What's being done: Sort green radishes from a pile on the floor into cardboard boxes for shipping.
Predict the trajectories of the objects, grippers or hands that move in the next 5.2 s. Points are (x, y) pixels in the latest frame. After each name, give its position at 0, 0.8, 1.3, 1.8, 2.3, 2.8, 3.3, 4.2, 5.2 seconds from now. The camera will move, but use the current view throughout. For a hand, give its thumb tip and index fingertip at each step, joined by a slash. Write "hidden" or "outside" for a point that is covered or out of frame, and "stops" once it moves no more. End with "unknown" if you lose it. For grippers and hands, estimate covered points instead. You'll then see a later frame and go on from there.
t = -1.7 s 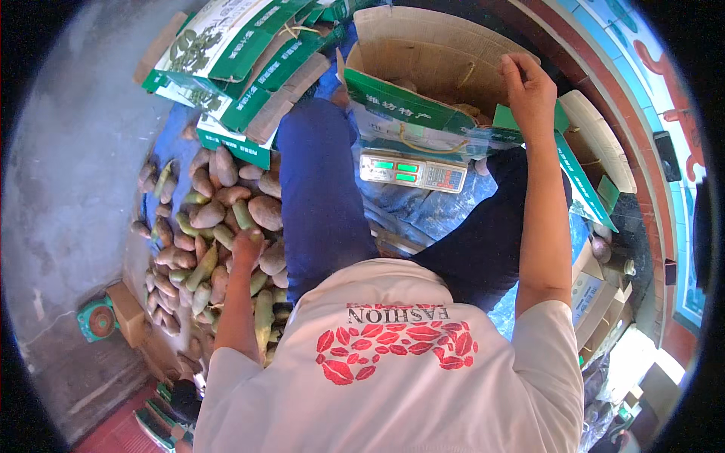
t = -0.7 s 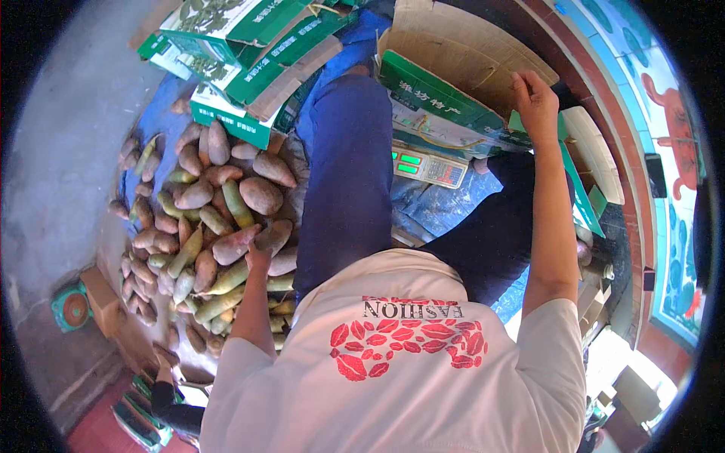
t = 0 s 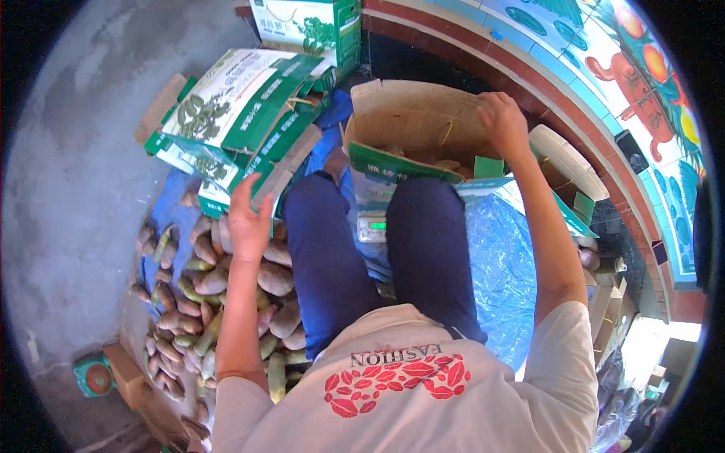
green and white cardboard radish box: (425, 136) (393, 169) (492, 232) (619, 330) (613, 334) (585, 275) stops
open cardboard box with yellow rope handles: (605, 315) (605, 315) (605, 315) (605, 315) (605, 315) (624, 339) (666, 324) (456, 110) (420, 140)
left hand: (271, 199)/(258, 176) (381, 171)/(379, 163) (500, 238)/(504, 232) (532, 250)/(539, 242) (393, 138)/(391, 130) (337, 118)/(334, 114) (330, 120)/(330, 110) (317, 159)/(313, 144) (328, 153)/(324, 139)
right hand: (485, 109)/(486, 100) (471, 142)/(471, 140) (566, 243)/(569, 247) (579, 355)/(579, 360) (572, 364)/(580, 359) (574, 363)/(572, 364) (611, 372)/(611, 375) (521, 162)/(526, 159) (456, 163)/(452, 161)

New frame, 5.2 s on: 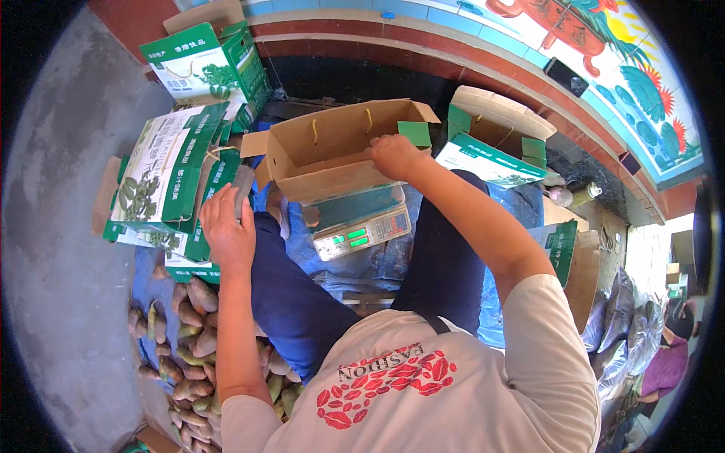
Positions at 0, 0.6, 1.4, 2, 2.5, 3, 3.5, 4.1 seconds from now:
open cardboard box with yellow rope handles: (340, 149) (336, 152) (341, 158) (343, 164) (341, 166) (342, 169) (340, 163) (344, 160)
left hand: (247, 201)/(238, 190) (257, 193)/(248, 184) (257, 192)/(252, 185) (255, 193)/(249, 187) (254, 193)/(249, 187) (248, 198)/(244, 190) (422, 186)/(423, 159) (474, 206)/(488, 172)
right hand: (381, 159)/(378, 158) (369, 172)/(365, 162) (379, 168)/(380, 166) (378, 171)/(381, 168) (375, 173)/(379, 169) (360, 180)/(368, 175) (355, 156)/(358, 155) (353, 149)/(355, 148)

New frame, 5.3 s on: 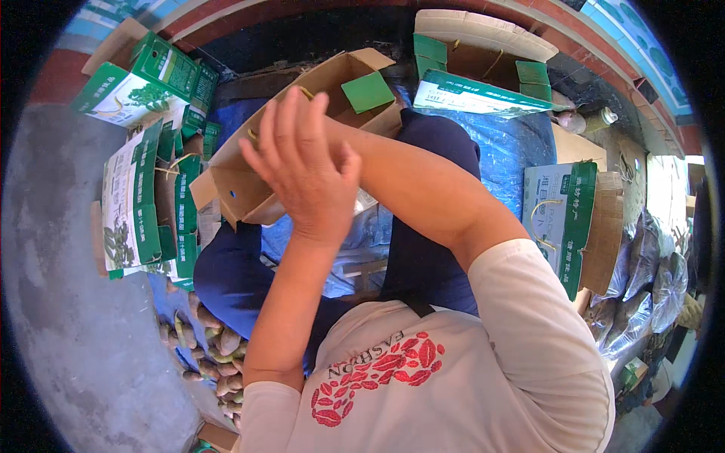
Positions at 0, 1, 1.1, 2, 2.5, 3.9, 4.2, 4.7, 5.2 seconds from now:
large brown muddy radish: hidden hidden hidden (308, 329) (310, 330) (169, 282) (212, 189) (285, 144) hidden
left hand: (341, 145)/(321, 96) (183, 293)/(158, 291) (190, 296)/(167, 294) (316, 343)/(295, 341) (319, 338)/(295, 343) (181, 301)/(159, 304) (222, 211)/(183, 192) (296, 156)/(264, 139) (302, 154)/(290, 144)
right hand: (279, 138)/(281, 135) (263, 176)/(270, 166) (268, 178)/(276, 167) (325, 157)/(321, 148) (322, 148)/(312, 138) (325, 148)/(329, 144) stops

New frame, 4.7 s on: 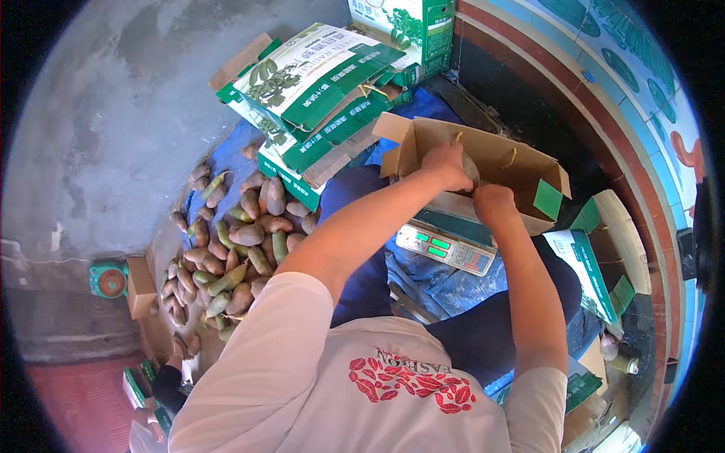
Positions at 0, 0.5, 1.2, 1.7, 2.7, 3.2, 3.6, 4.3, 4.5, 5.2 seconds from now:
green radish: hidden hidden hidden hidden (282, 331) (292, 332) (293, 329) (341, 155) (406, 136) (469, 179)
left hand: (468, 187)/(458, 151) (466, 188)/(464, 172) (333, 201)/(332, 194) (318, 323)/(318, 312) (281, 340)/(268, 332) (296, 352)/(281, 348) (302, 348)/(289, 344) (325, 191)/(308, 167) (381, 162)/(374, 128) (462, 159)/(467, 138)
right hand: (485, 202)/(486, 204) (485, 200)/(486, 202) (488, 199)/(491, 200) (491, 204)/(498, 199) (496, 203)/(500, 191) (495, 204)/(500, 189) (483, 201)/(487, 188) (475, 198)/(483, 195) stops

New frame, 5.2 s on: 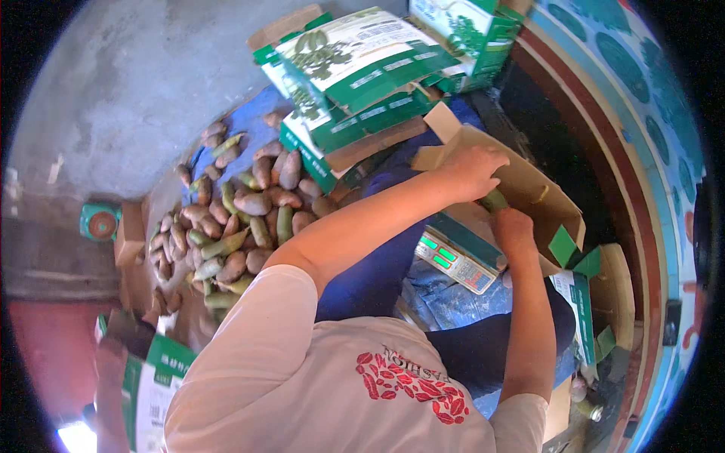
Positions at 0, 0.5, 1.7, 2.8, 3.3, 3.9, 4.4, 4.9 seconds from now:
open cardboard box with yellow rope handles: (512, 198) (504, 190) (506, 186) (517, 183) (516, 185) (514, 188) (498, 189) (512, 189)
long green radish with a yellowish tip: (252, 286) (252, 286) (252, 286) (258, 287) (252, 290) (251, 303) (282, 230) (339, 146)
left hand: (496, 180)/(506, 162) (370, 184)/(368, 178) (303, 300)/(305, 289) (268, 296)/(267, 282) (276, 290)/(276, 281) (280, 292)/(278, 283) (288, 264)/(280, 240) (304, 152)/(285, 133)
right hand: (496, 223)/(503, 222) (501, 214)/(504, 214) (501, 219)/(506, 213) (507, 221)/(512, 208) (506, 222)/(511, 207) (503, 222)/(508, 213) (485, 215)/(487, 216) (482, 207)/(489, 191)

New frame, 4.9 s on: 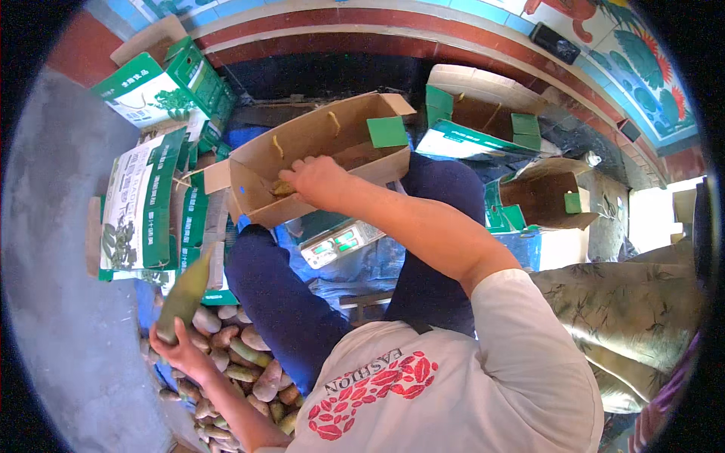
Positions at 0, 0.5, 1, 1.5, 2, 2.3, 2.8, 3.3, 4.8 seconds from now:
open cardboard box with yellow rope handles: (312, 156) (311, 164) (311, 164) (311, 164) (304, 164) (289, 173) (249, 189) (217, 197) (225, 182)
long green radish with a yellowish tip: (185, 294) (243, 197) (310, 167) (324, 169) (332, 164) hidden hidden hidden hidden
left hand: (178, 321)/(159, 323) (221, 217)/(199, 210) (215, 233)/(196, 220) (241, 316)/(238, 311) (226, 323)/(223, 321) (212, 309)/(218, 312) (232, 289)/(244, 298) (252, 286)/(246, 281) (125, 268)/(119, 265)
right hand: (307, 198)/(298, 182) (304, 181)/(290, 155) (329, 168)/(342, 155) (351, 156)/(359, 149) (353, 148)/(358, 146) (326, 152)/(328, 145) (276, 151)/(276, 146) (239, 161)/(235, 159) (259, 176)/(255, 174)

